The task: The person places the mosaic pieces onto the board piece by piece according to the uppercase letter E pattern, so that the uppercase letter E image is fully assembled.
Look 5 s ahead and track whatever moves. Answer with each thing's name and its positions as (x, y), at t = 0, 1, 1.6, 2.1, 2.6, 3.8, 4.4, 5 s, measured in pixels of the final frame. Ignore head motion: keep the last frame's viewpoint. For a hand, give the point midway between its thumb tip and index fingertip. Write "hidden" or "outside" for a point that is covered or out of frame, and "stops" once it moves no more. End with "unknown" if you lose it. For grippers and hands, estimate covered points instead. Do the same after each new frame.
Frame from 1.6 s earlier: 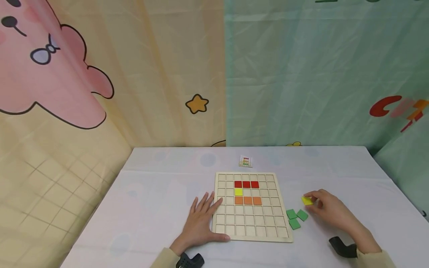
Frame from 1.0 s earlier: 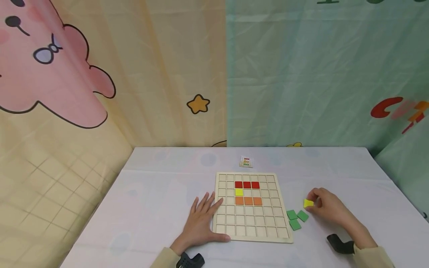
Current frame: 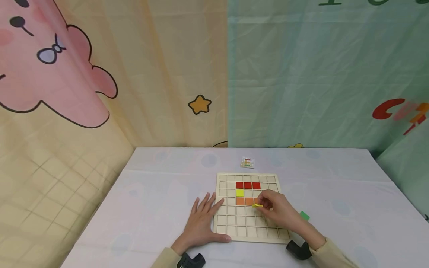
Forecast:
yellow square tile: (258, 205) (240, 210) stops
green square tile: (293, 215) (293, 215) (293, 215) (293, 215) (293, 214) (294, 209) (294, 208) (272, 204)
right hand: (257, 209) (241, 213) (247, 225) (279, 210) (289, 218) (293, 212) (292, 211) (269, 207)

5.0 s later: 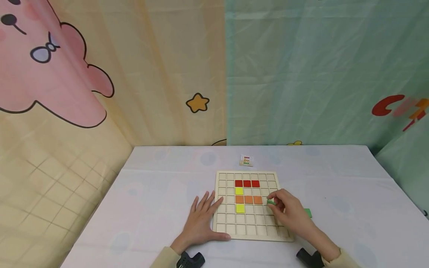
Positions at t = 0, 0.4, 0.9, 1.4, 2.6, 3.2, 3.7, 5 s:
green square tile: (271, 203) (243, 221) stops
green square tile: (295, 223) (295, 223) (295, 223) (295, 223) (294, 221) (296, 220) (296, 209) (250, 219)
right hand: (268, 206) (242, 223) (241, 220) (242, 221) (291, 222) (295, 224) (294, 212) (252, 223)

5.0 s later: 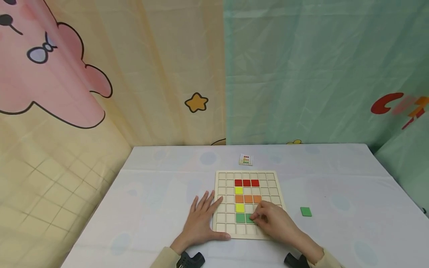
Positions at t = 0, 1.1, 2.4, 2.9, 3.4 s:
green square tile: (306, 211) (305, 214) (278, 209) (260, 217) (260, 219)
right hand: (252, 222) (300, 217) (276, 213) (259, 220) (260, 221)

